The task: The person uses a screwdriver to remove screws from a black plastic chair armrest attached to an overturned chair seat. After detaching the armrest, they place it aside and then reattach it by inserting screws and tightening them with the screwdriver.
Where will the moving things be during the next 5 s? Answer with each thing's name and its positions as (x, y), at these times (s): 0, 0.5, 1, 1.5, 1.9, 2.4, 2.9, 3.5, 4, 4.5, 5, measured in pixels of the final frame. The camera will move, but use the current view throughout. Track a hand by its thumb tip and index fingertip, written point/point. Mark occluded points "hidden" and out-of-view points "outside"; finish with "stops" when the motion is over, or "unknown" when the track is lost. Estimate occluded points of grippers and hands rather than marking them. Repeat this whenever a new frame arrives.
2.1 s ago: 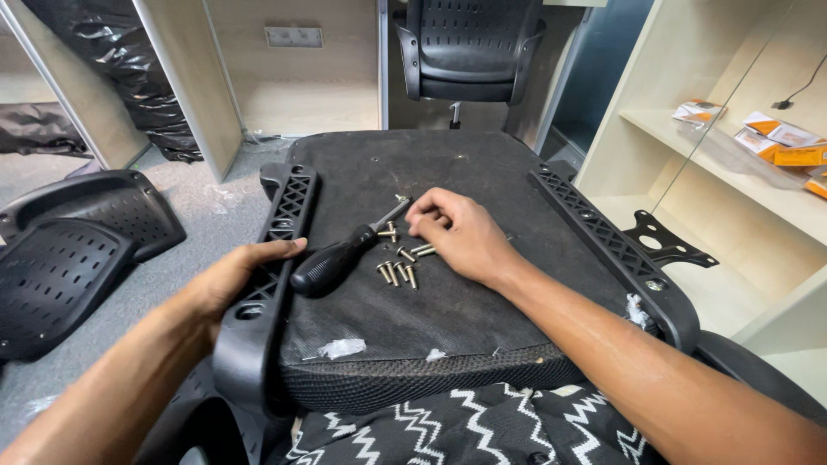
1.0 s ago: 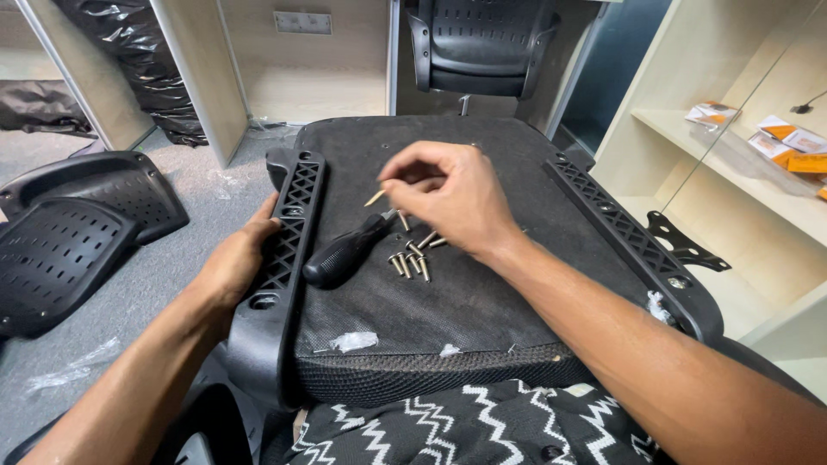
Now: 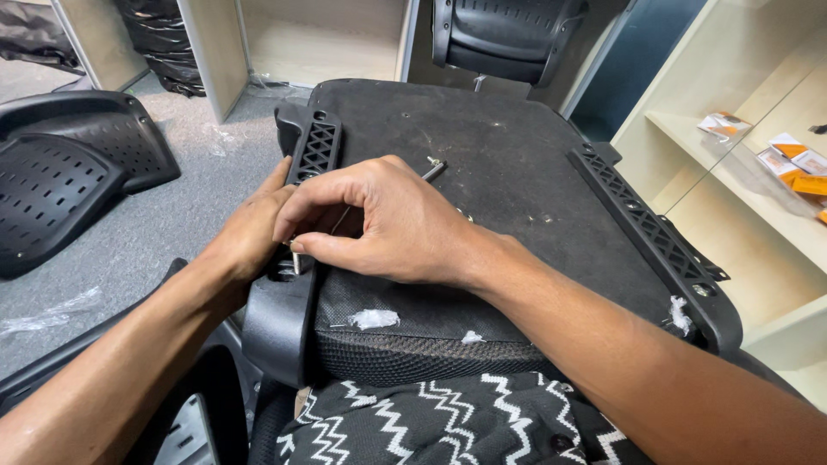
silver screw: (296, 260) (291, 267) (290, 276) (285, 277) (283, 279) (285, 282) (287, 280) (286, 282) (284, 278) stops
left hand: (296, 200)/(319, 195) (298, 199)/(324, 203) (301, 210)/(315, 226) (293, 200)/(307, 188) (294, 202)/(295, 174) (296, 205)/(302, 188) (295, 201)/(294, 177) (300, 202)/(296, 174) (289, 194)/(312, 187) (287, 193)/(300, 174) (287, 194)/(293, 167)
right hand: (305, 242)/(281, 232) (296, 256)/(276, 235) (298, 273)/(281, 263) (298, 273)/(277, 260) (290, 278)/(268, 264) (294, 277)/(274, 268) (298, 274)/(279, 267) (289, 277)/(272, 266) (285, 289)/(286, 272) (291, 266)/(268, 257) (288, 279)/(274, 269)

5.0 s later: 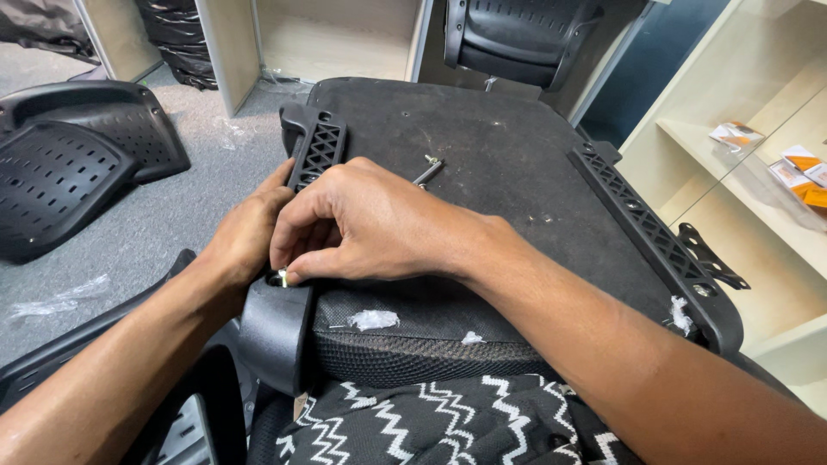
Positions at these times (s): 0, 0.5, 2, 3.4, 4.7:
silver screw: (283, 276) (284, 275) hidden (297, 293) (300, 296)
left hand: (295, 194)/(301, 168) (295, 199)/(317, 197) (290, 196)/(291, 165) (290, 209)/(287, 170) (285, 204)/(284, 170)
right hand: (292, 278)/(279, 268) (292, 277)/(282, 266) (300, 294)/(300, 265) (300, 284)/(299, 277) (304, 288)/(303, 281)

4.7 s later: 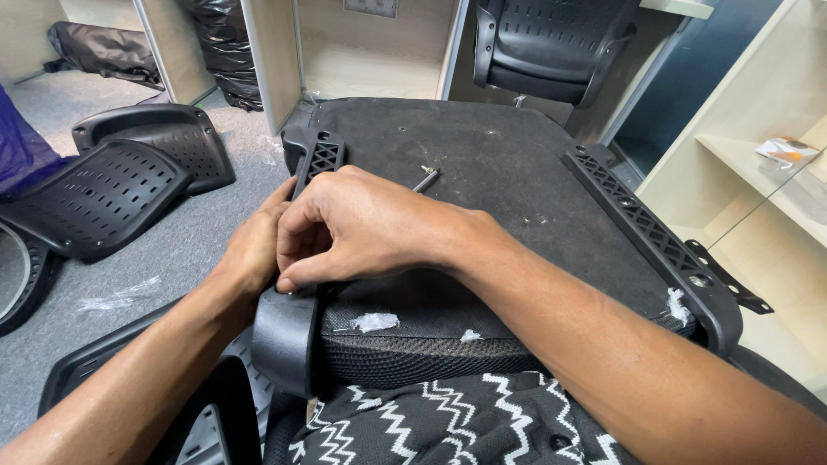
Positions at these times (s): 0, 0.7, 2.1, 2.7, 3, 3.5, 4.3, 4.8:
black plastic lattice armrest: (295, 264) (292, 257) (299, 259) (310, 273) stops
silver screw: (289, 292) (286, 285) (306, 281) stops
silver screw: hidden hidden (318, 169) (317, 186) (321, 185) (316, 193) stops
left hand: (290, 210)/(291, 178) (291, 211)/(290, 183) (305, 209)/(316, 182) (310, 219)/(290, 188) (312, 227)/(297, 195) (308, 224)/(290, 191) stops
right hand: (291, 284)/(292, 277) (289, 282)/(281, 275) (320, 169)/(315, 155) (320, 181)/(310, 171) (325, 182)/(315, 172) (320, 191)/(309, 181) (327, 189)/(304, 182) (327, 186)/(305, 180)

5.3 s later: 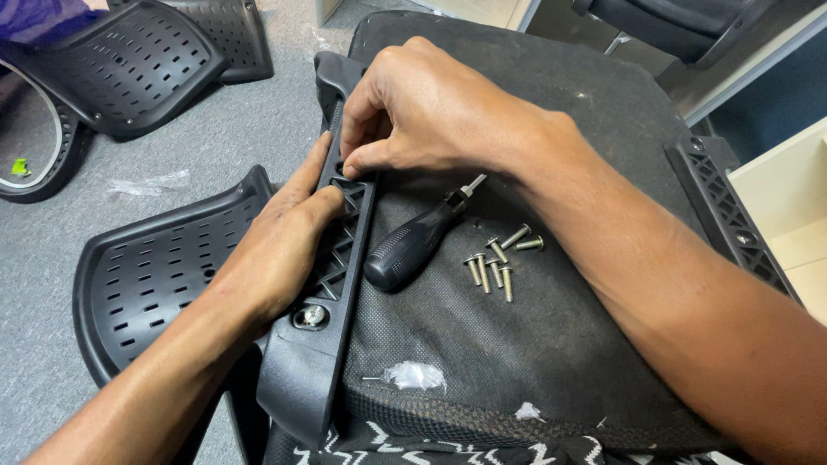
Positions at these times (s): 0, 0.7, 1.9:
left hand: (333, 203)/(315, 144) (364, 210)/(317, 137) (365, 211)/(316, 139)

